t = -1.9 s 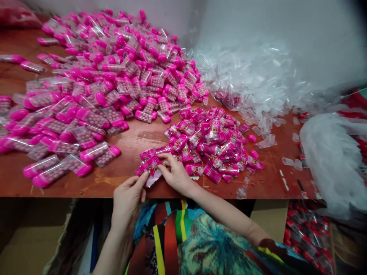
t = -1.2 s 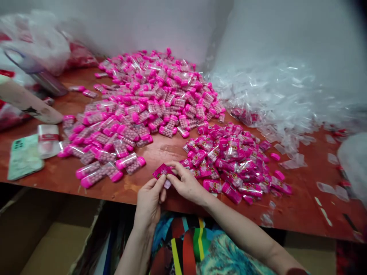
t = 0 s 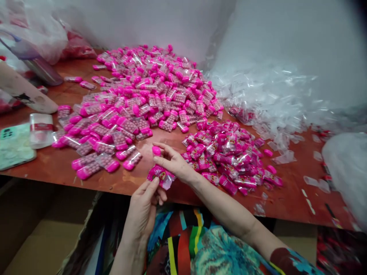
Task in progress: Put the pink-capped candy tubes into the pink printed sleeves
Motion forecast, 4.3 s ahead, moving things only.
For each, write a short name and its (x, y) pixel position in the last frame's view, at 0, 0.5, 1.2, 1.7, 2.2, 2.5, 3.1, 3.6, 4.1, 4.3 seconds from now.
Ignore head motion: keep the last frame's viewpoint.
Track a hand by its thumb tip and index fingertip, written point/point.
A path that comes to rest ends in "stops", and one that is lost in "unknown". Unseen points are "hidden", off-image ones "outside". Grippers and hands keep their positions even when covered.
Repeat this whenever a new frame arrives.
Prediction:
pink printed sleeve: (161, 176) (188, 186) (199, 185) (198, 185) (198, 183) (195, 183) (200, 186) (203, 189) hidden hidden
pink-capped candy tube: (159, 153) (207, 174) (211, 195) (209, 196) (208, 199) (207, 196) (206, 194) (206, 192) hidden hidden
left hand: (160, 178)/(160, 189) (190, 189)/(187, 198) (203, 188)/(200, 196) (211, 195)/(207, 204) (210, 194)/(210, 201) (206, 190)/(207, 200) (209, 193)/(206, 199) (210, 195)/(207, 193) (179, 180)/(180, 182) (174, 172)/(172, 170)
right hand: (154, 160)/(153, 145) (211, 169)/(200, 165) (211, 197)/(206, 184) (207, 201)/(205, 181) (211, 198)/(205, 182) (208, 202)/(205, 183) (211, 202)/(204, 185) (208, 198)/(203, 184) (190, 177)/(184, 164) (179, 175)/(174, 169)

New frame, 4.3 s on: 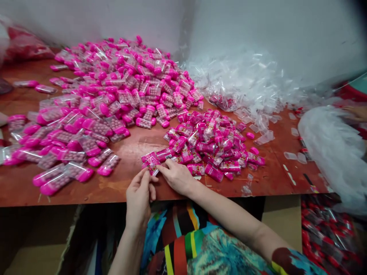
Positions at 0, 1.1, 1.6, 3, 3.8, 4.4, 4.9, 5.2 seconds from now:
pink printed sleeve: (152, 163) (152, 170) (88, 190) (181, 165) (178, 166) (179, 169) (187, 176) (189, 178)
pink-capped candy tube: (109, 164) (109, 164) (107, 168) (187, 181) (186, 180) (184, 183) (187, 181) (188, 180)
left hand: (152, 170)/(151, 169) (159, 174)/(156, 187) (96, 189)/(90, 206) (188, 171)/(184, 180) (188, 174)/(189, 183) (187, 173)/(185, 185) (195, 181)/(194, 196) (197, 182)/(194, 187)
right hand: (161, 173)/(156, 167) (162, 170)/(158, 164) (107, 171)/(101, 168) (193, 181)/(187, 166) (192, 186)/(190, 168) (190, 193)/(188, 174) (194, 185)/(190, 171) (194, 187)/(188, 174)

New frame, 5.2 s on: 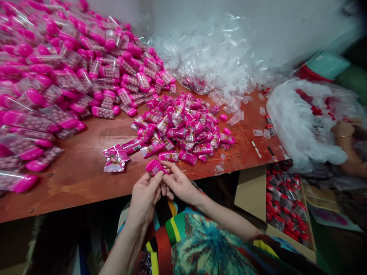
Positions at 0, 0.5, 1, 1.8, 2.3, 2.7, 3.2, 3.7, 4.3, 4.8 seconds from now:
pink printed sleeve: (155, 168) (165, 116) hidden hidden hidden hidden hidden hidden hidden hidden
pink-capped candy tube: (159, 170) (165, 116) hidden hidden hidden hidden hidden hidden hidden hidden
pink printed sleeve: hidden hidden hidden (94, 155) (62, 141) (61, 144) (87, 159) (124, 158) (136, 158) (137, 158)
pink-capped candy tube: hidden hidden hidden hidden hidden (103, 97) (114, 160) (150, 167) (156, 160) (152, 168)
left hand: (164, 171)/(163, 176) (136, 172)/(139, 170) unknown
right hand: (162, 176)/(158, 164) (169, 134)/(163, 124) (132, 152)/(129, 147) (108, 158)/(90, 153) (93, 105)/(99, 106) (102, 103)/(102, 88) (112, 170)/(113, 151) (152, 160)/(140, 156) (158, 167)/(153, 154) (152, 178)/(149, 162)

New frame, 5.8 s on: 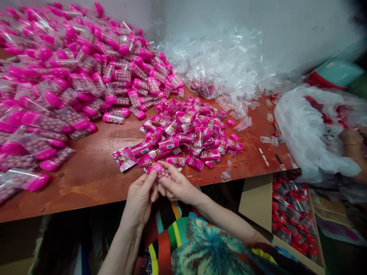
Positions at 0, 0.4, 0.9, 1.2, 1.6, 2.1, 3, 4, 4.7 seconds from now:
pink printed sleeve: (147, 163) (150, 163) (155, 171) (157, 169) (158, 173) (173, 161) hidden hidden hidden
pink-capped candy tube: (161, 171) (161, 172) (159, 173) (160, 171) (159, 174) (173, 161) hidden hidden hidden
pink printed sleeve: hidden hidden hidden hidden hidden (123, 160) (126, 162) (83, 149) (101, 154)
pink-capped candy tube: (114, 118) (114, 118) (114, 118) (114, 118) (114, 118) (114, 118) (114, 118) (110, 119) (134, 152)
left hand: (158, 171)/(158, 184) (158, 171)/(161, 178) (169, 177)/(167, 189) (165, 178)/(165, 187) (165, 177)/(165, 188) unknown
right hand: (161, 178)/(156, 163) (158, 182)/(155, 163) (165, 169)/(156, 162) (165, 171)/(158, 168) (162, 175)/(156, 167) (178, 163)/(179, 149) (135, 162)/(126, 151) (102, 117)/(106, 117) (119, 149)/(123, 141)

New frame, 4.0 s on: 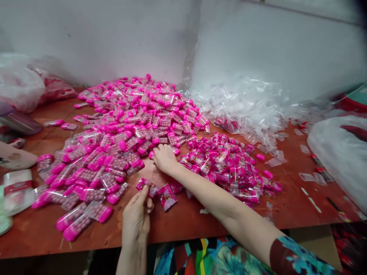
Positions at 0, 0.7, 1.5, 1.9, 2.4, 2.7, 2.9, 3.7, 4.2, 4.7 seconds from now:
pink printed sleeve: (146, 186) (157, 191) (172, 190) (174, 192) (176, 190) (177, 192) (177, 192) (186, 195) (199, 181) hidden
pink-capped candy tube: (154, 154) (178, 188) (189, 195) (190, 204) (189, 201) (186, 199) (186, 199) (189, 198) (198, 180) hidden
left hand: (151, 186)/(148, 195) (159, 190)/(157, 197) (179, 188)/(178, 196) (187, 194)/(187, 209) (189, 194)/(195, 202) (187, 194)/(191, 206) (187, 196)/(190, 205) (192, 200)/(195, 217) (193, 205)/(199, 208) (121, 210)/(120, 203)
right hand: (153, 156)/(155, 155) (176, 190)/(173, 180) (190, 198)/(187, 185) (190, 205)/(185, 189) (196, 205)/(188, 189) (189, 205)/(185, 189) (189, 207)/(186, 189) (192, 209)/(187, 191) (203, 190)/(201, 177) (182, 206)/(174, 198)

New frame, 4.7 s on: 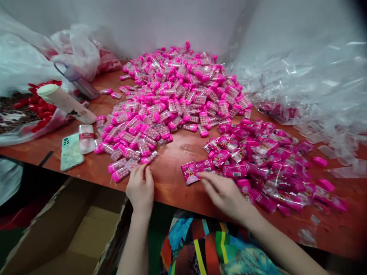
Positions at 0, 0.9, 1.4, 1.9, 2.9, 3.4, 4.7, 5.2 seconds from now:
pink-capped candy tube: hidden hidden hidden hidden (227, 203) (218, 199) (232, 186) (217, 185)
pink printed sleeve: (190, 173) (190, 173) (190, 173) (190, 173) (190, 173) (191, 169) (213, 189) (194, 191)
left hand: (151, 169)/(150, 163) (193, 189)/(194, 181) (283, 246)/(254, 228) (234, 208)/(236, 204) (206, 194)/(205, 187) (195, 185)/(200, 175) (217, 198)/(211, 191) (202, 196)/(196, 211)
right hand: (207, 182)/(199, 172) (204, 198)/(200, 197) unknown

